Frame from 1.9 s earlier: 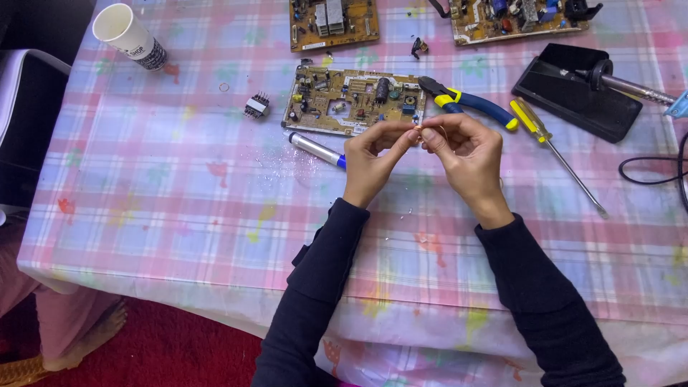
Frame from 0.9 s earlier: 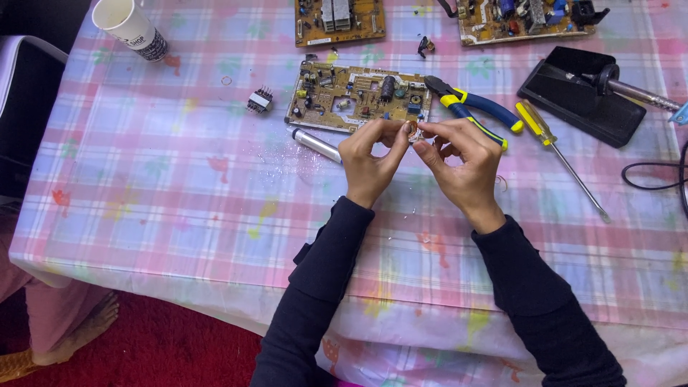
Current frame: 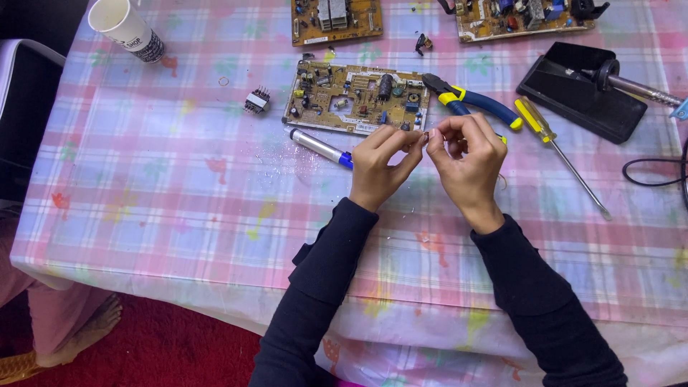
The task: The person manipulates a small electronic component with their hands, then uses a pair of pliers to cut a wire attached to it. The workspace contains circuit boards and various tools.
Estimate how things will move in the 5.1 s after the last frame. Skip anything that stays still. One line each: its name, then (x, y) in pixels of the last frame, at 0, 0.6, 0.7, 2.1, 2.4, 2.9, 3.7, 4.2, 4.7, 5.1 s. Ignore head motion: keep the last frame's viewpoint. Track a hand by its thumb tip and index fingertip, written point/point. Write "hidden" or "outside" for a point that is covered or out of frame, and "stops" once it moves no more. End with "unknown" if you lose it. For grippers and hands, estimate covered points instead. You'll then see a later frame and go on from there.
small copper wire coil: (426, 137) (416, 128) (415, 129) (420, 139) (420, 142) (417, 135) (424, 147) (416, 136) (419, 135) (409, 128)
left hand: (422, 138)/(423, 140) (413, 126)/(412, 124) (415, 128)/(413, 122) (423, 146)/(420, 144) (424, 153)/(422, 148) (421, 141)/(418, 141) (424, 146)/(423, 151) (411, 134)/(416, 140) (415, 136)/(418, 137) (402, 126)/(409, 130)
right hand: (435, 126)/(440, 131) (417, 131)/(425, 120) (419, 130)/(426, 120) (422, 138)/(425, 128) (424, 136)/(427, 138) (427, 130)/(419, 133) (433, 123)/(436, 123) (422, 138)/(421, 122) (428, 134)/(432, 119) (422, 139)/(422, 119)

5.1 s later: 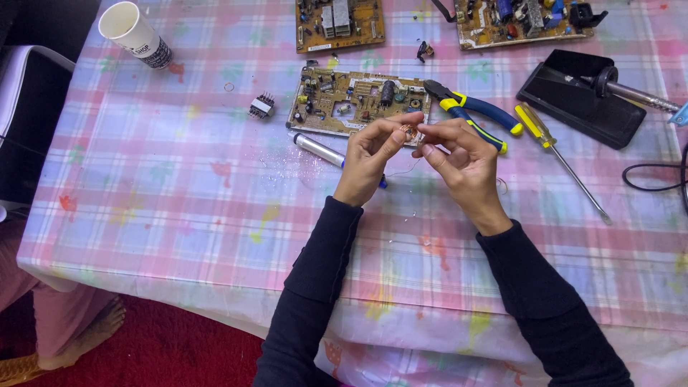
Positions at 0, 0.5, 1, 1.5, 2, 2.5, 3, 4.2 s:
small copper wire coil: (411, 133) (396, 122) (397, 116) (421, 141) (434, 151) (417, 142) (418, 135) (420, 136)
left hand: (404, 132)/(410, 135) (394, 123)/(399, 126) (400, 123)/(400, 125) (425, 139)/(429, 141) (431, 144)/(435, 152) (413, 135)/(420, 144) (411, 134)/(421, 144) (426, 148)/(428, 146)
right hand: (423, 144)/(424, 125) (410, 151)/(424, 124) (417, 149)/(413, 134) (430, 143)/(430, 134) (441, 128)/(486, 96) (437, 126)/(438, 106) (424, 136)/(420, 123) (433, 134)/(423, 129)

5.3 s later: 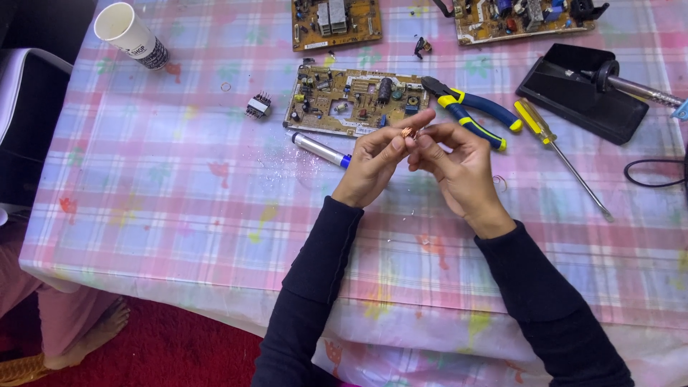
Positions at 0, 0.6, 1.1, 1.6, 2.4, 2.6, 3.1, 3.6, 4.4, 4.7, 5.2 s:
small copper wire coil: (409, 133) (409, 134) (390, 122) (397, 124) (421, 147) (425, 149) (410, 137) (412, 140) (417, 138) (412, 138) (409, 137)
left hand: (403, 138)/(415, 144) (406, 142)/(416, 143) (386, 130)/(400, 128) (396, 130)/(407, 127) (425, 154)/(425, 150) (427, 153)/(430, 155) (406, 138)/(416, 145) (411, 141)/(419, 152) (411, 133)/(401, 111) (411, 137)/(411, 130) (402, 133)/(405, 117)
right hand: (421, 135)/(420, 132) (438, 134)/(437, 126) (430, 130)/(427, 124) (405, 150)/(397, 151) (431, 131)/(435, 128) (436, 126)/(465, 98) (420, 139)/(419, 125) (418, 140)/(417, 120) (425, 135)/(426, 130) (413, 140)/(412, 133) (422, 138)/(418, 130)

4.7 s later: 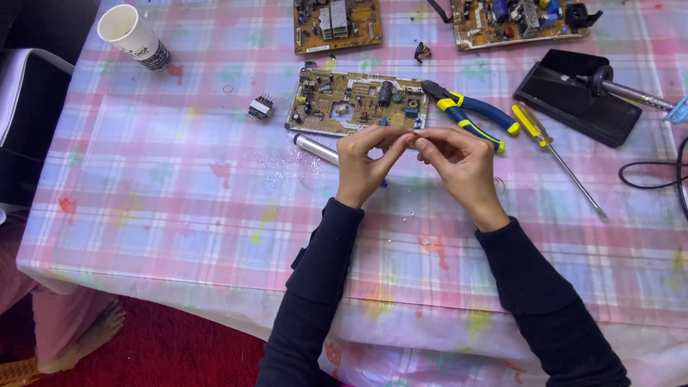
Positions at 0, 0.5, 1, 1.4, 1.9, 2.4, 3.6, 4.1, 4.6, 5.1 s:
left hand: (413, 136)/(413, 130) (404, 132)/(407, 117) (406, 131)/(413, 120) (404, 130)/(410, 120) (409, 132)/(411, 115) (408, 131)/(412, 123) (414, 135)/(417, 130) stops
right hand: (415, 140)/(413, 133) (424, 137)/(420, 130) (430, 130)/(431, 114) (417, 144)/(413, 141) (425, 137)/(419, 136) (415, 147)/(418, 141) (425, 136)/(449, 128) (439, 126)/(453, 118) (422, 136)/(433, 125) (417, 137)/(424, 139)

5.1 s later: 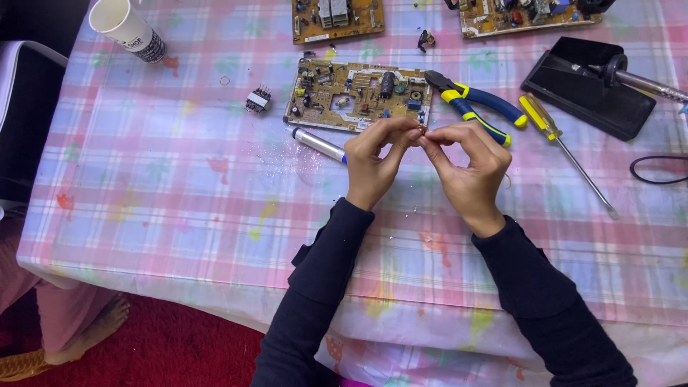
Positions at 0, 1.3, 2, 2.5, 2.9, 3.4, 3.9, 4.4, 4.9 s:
small copper wire coil: (420, 132) (422, 135) (418, 134) (418, 134) (432, 135) (429, 130) (438, 133) (434, 134) (429, 131)
left hand: (417, 129)/(417, 122) (421, 132)/(422, 126) (413, 128)/(415, 120) (415, 128)/(417, 122) (430, 141)/(431, 122) (423, 137)/(423, 118) (429, 144)/(431, 127) (424, 138)/(429, 122) (419, 135)/(421, 121)
right hand: (420, 131)/(428, 134) (455, 115)/(449, 124) (431, 132)/(431, 122) (422, 135)/(429, 128) (435, 128)/(448, 129) (431, 134)/(440, 118) (437, 133)/(438, 121) (428, 132)/(429, 120) (427, 134)/(431, 119)

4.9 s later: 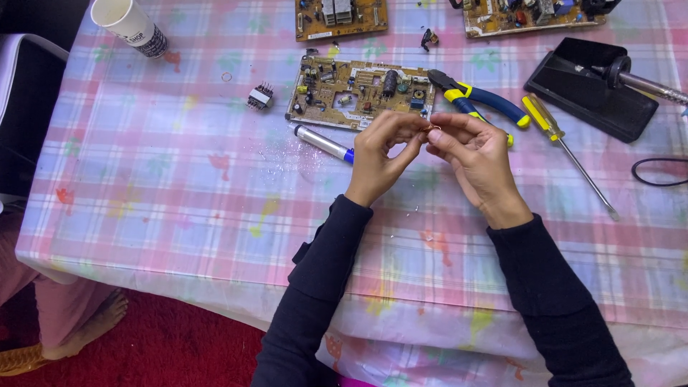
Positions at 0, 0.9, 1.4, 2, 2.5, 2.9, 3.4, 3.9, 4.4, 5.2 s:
small copper wire coil: (432, 130) (419, 142) (422, 143) (421, 141) (429, 139) (427, 132) (415, 126) (430, 125) (436, 138) (433, 138)
left hand: (422, 134)/(425, 120) (423, 142)/(424, 129) (421, 144)/(423, 132) (420, 145)/(422, 133) (423, 141)/(430, 127) (420, 131)/(426, 122) (409, 124)/(414, 115) (424, 132)/(425, 115) (429, 140)/(430, 134) (422, 134)/(427, 135)
right hand: (431, 132)/(434, 118) (429, 142)/(428, 132) (434, 135)/(434, 135) (442, 126)/(442, 129) (447, 124)/(450, 106) (449, 119)/(456, 98) (457, 113)/(454, 104) (431, 125)/(439, 114) (438, 122)/(440, 123) (439, 133)/(437, 122)

